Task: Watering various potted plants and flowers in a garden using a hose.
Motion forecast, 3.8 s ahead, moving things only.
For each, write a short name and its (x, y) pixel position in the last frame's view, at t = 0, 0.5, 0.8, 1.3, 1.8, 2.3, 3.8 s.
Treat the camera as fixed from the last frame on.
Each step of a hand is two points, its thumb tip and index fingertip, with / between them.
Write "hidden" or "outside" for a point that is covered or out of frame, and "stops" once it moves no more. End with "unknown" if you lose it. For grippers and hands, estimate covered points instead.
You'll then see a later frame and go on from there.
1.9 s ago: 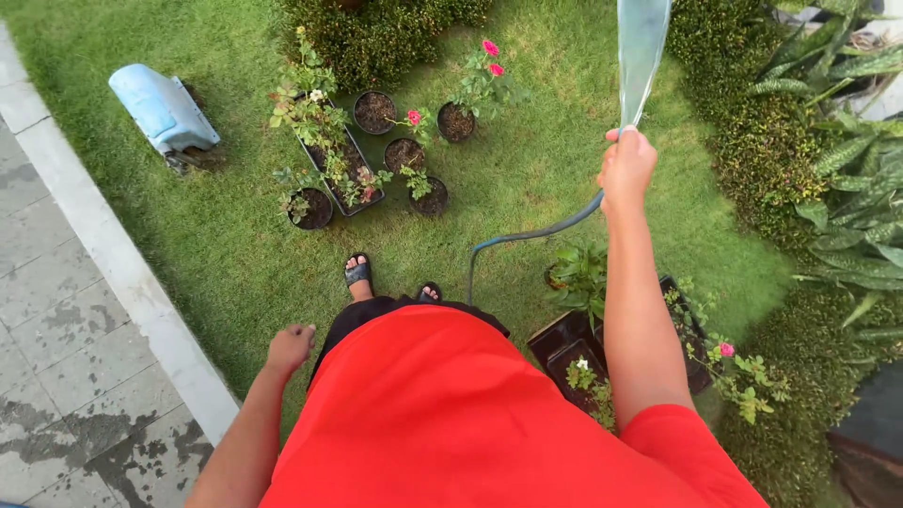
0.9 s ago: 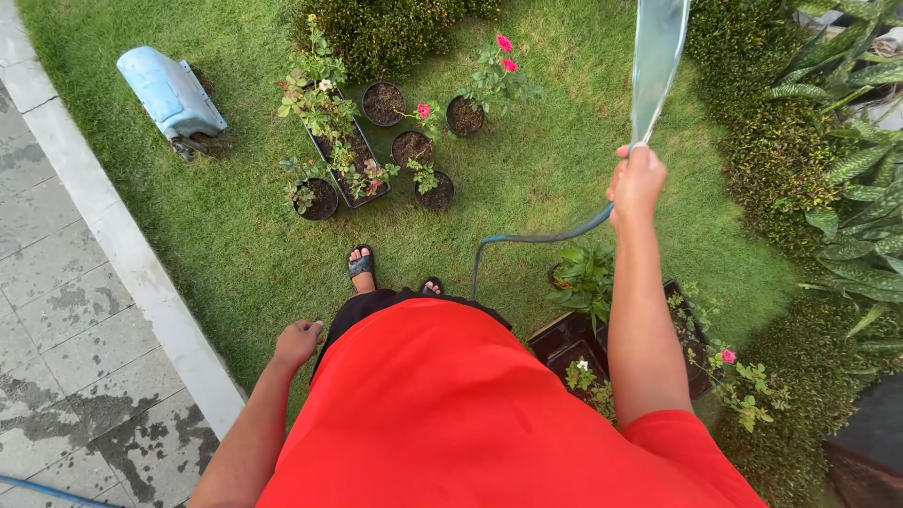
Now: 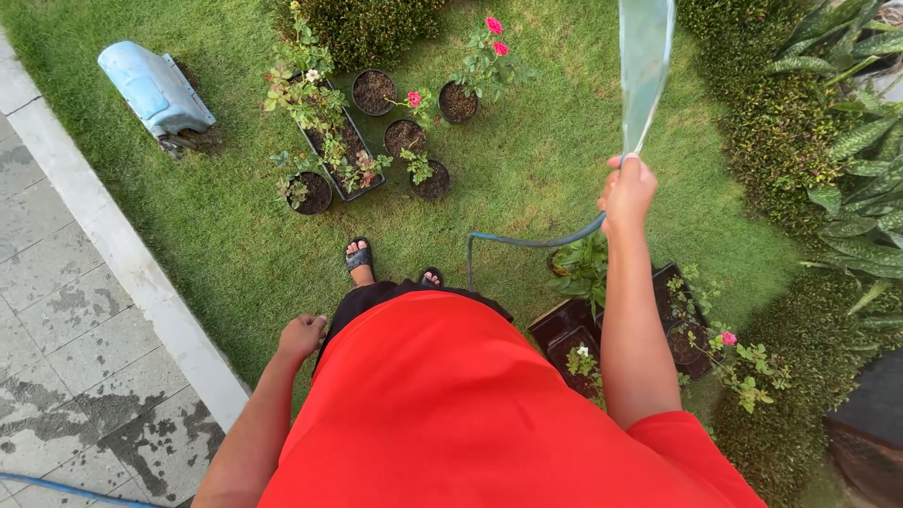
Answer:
blue-grey garden hose: (545, 244) (536, 254) (529, 260) (524, 266) (517, 271) (505, 279) (501, 295)
right hand: (629, 158)/(614, 164) (607, 169)/(593, 177) (594, 174)/(580, 183) (581, 181)/(568, 190) (561, 188)/(548, 197) (538, 195)/(526, 206) (526, 212)/(517, 225)

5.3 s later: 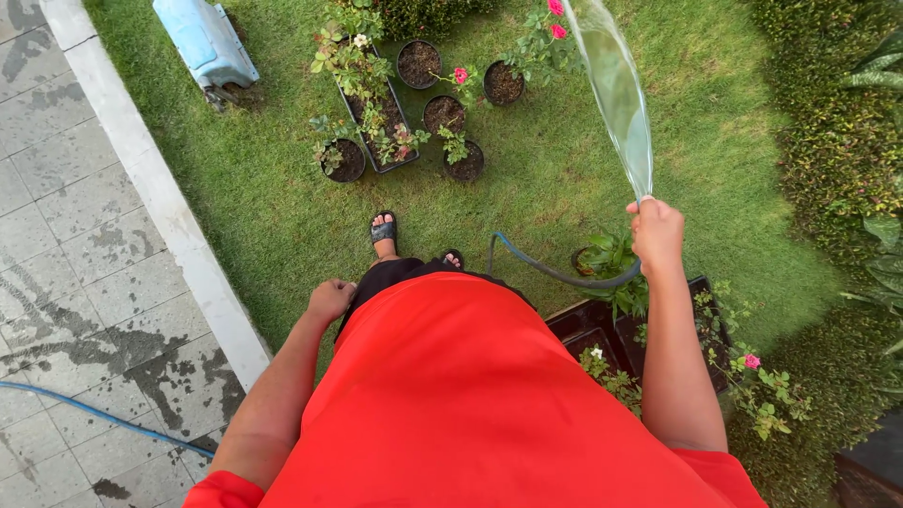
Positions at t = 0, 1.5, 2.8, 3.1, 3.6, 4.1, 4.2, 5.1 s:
blue-grey garden hose: (574, 281) (594, 280) (596, 277) (588, 284) (574, 291) (576, 285) (577, 284) (547, 313)
right hand: (647, 198)/(630, 211) (687, 214)/(670, 221) (701, 221)/(683, 224) (683, 227)/(665, 231) (658, 223)/(641, 231) (656, 212)/(638, 221) (657, 211)/(639, 219) (607, 248)/(593, 259)

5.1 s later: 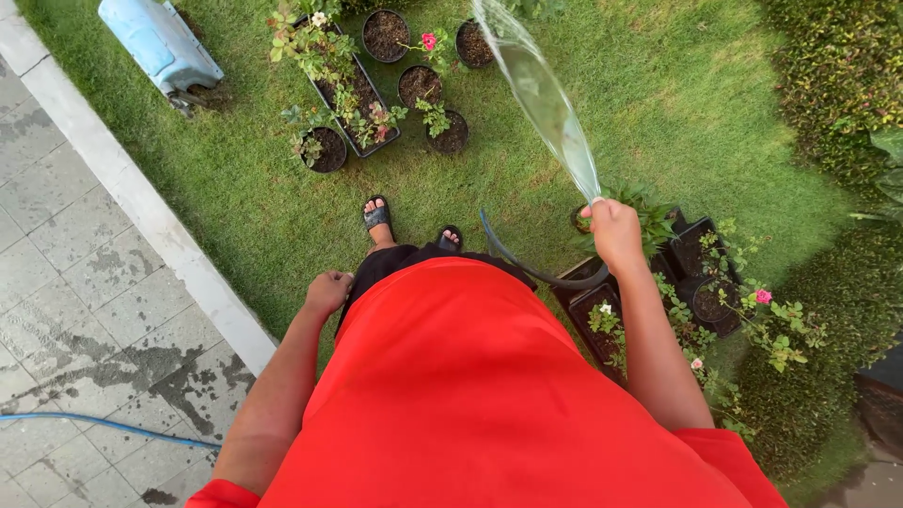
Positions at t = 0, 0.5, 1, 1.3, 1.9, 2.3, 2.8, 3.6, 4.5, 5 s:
blue-grey garden hose: (543, 278) (571, 277) (565, 283) (554, 288) (548, 287) (541, 263) (544, 257) (523, 266) (493, 242) (481, 246)
left hand: (350, 275)/(348, 283) (348, 274)/(345, 282) (348, 271)/(345, 279) (347, 269)/(344, 275) (345, 263)/(341, 270) (333, 260)/(330, 267) (333, 258)/(331, 263) (328, 233)/(324, 241) (297, 159)/(287, 167) (303, 147)/(293, 154)
right hand: (597, 203)/(585, 216) (661, 209)/(644, 216) (645, 218)/(630, 227) (635, 226)/(619, 236) (644, 237)/(628, 244) (642, 234)/(628, 234) (645, 221)/(627, 220) (629, 243)/(612, 240) (611, 244)/(598, 239) (598, 260)/(587, 254)

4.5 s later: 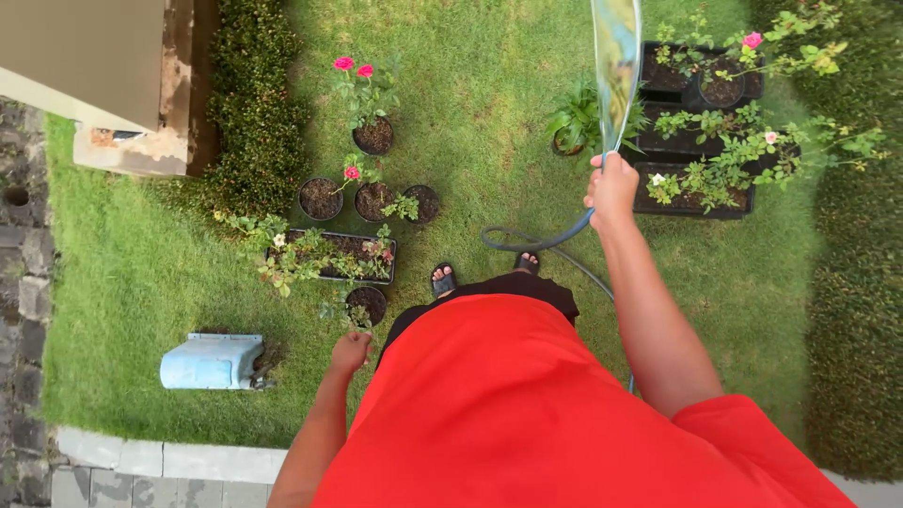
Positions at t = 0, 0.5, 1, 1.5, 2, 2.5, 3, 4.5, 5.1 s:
blue-grey garden hose: (536, 246) (532, 256) (531, 261) (502, 268) (509, 260) (512, 262) (508, 275) (511, 271) (518, 257)
right hand: (609, 155)/(597, 162) (615, 174)/(602, 179) (610, 184)/(598, 187) (552, 177)/(537, 186) (568, 172)/(553, 180) (565, 170)/(550, 180) (532, 181)/(521, 195) (558, 185)/(547, 193) (576, 169)/(562, 176)

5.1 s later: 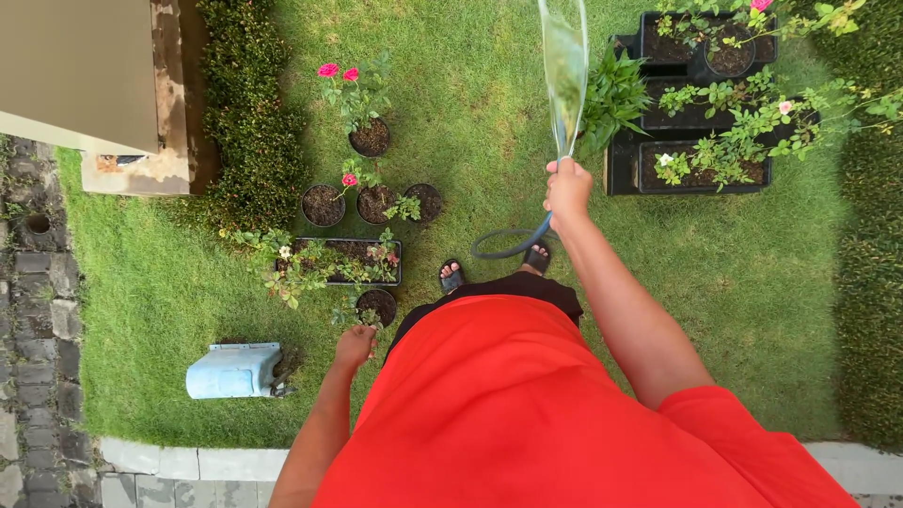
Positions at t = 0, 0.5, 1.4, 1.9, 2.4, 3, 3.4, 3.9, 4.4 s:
blue-grey garden hose: (509, 253) (512, 245) (506, 252) (508, 245) (506, 247) (517, 249) (507, 246) (499, 261) (640, 200)
left hand: (374, 327)/(374, 335) (373, 327)/(374, 333) (375, 328)/(375, 335) (375, 328)/(375, 335) (377, 327)/(377, 337) (385, 322)/(384, 334) (382, 322)/(382, 331) (396, 288)/(391, 290) (459, 252)/(456, 244)
right hand: (563, 160)/(550, 169) (569, 147)/(556, 156) (548, 152)/(534, 163) (551, 142)/(536, 154) (528, 146)/(516, 158) (523, 144)/(514, 159) (537, 150)/(527, 161) (543, 169)/(530, 181) (576, 196)/(558, 209)

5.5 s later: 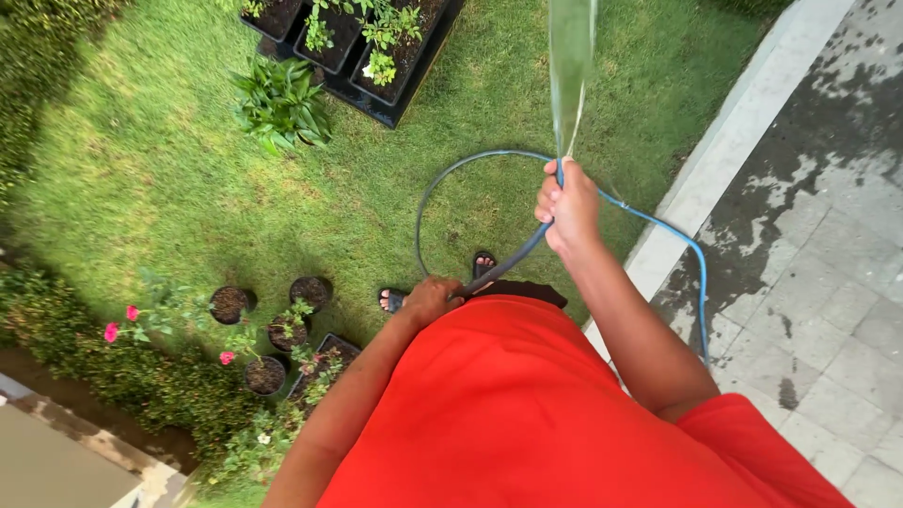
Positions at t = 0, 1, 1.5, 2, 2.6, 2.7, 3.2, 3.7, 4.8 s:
blue-grey garden hose: (459, 164) (475, 106) (445, 112) (436, 105) (434, 109) (433, 106) (440, 98) stops
left hand: (460, 303)/(458, 290) (431, 248)/(418, 250) (413, 234)/(399, 234) (413, 212)/(397, 216) (421, 208)/(407, 204) (420, 209)/(412, 204) (429, 209)/(420, 201) stops
right hand: (566, 160)/(550, 172) (565, 113)/(551, 121) (543, 108)/(530, 117) (550, 67)/(537, 77) (546, 58)/(533, 68) (544, 57)/(532, 66) (534, 56)/(524, 69) (535, 39)/(524, 51) (530, 29)/(520, 39)

